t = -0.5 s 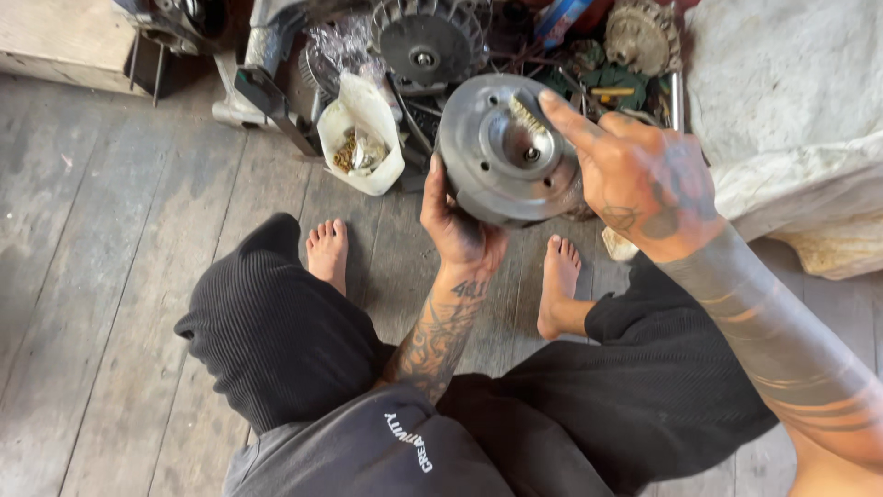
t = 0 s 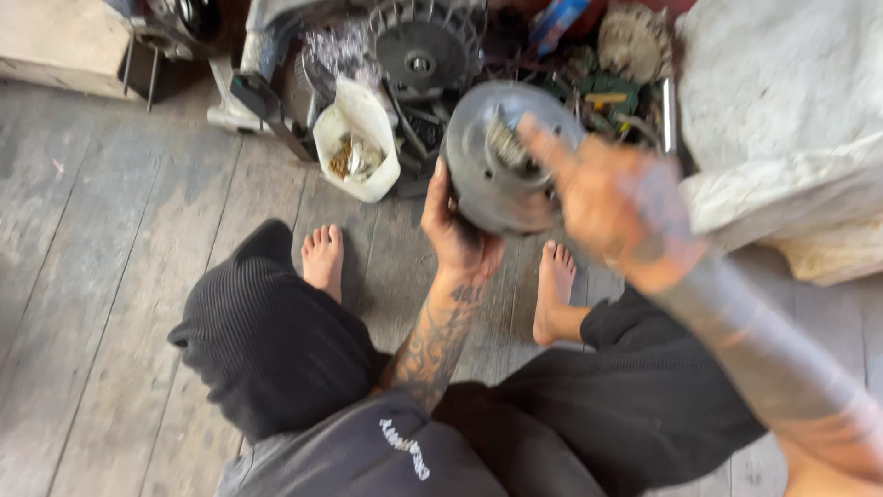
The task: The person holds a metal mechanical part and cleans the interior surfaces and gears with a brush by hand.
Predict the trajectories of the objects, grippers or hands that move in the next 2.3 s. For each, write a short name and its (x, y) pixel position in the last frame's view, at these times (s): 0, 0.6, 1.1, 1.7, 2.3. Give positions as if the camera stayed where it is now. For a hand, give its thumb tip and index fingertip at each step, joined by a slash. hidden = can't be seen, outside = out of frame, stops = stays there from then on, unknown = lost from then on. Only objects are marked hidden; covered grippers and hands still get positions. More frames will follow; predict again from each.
small wire brush: (510, 142) (539, 121) (547, 112) (524, 154) (545, 130)
left hand: (438, 167)/(469, 136) (445, 167)/(478, 140) (447, 168)/(482, 142) (444, 149)/(483, 133) (445, 154)/(489, 147)
right hand: (573, 160)/(533, 124) (577, 159)/(544, 121) (590, 160)/(543, 125) (600, 126)/(561, 91) (578, 168)/(548, 131)

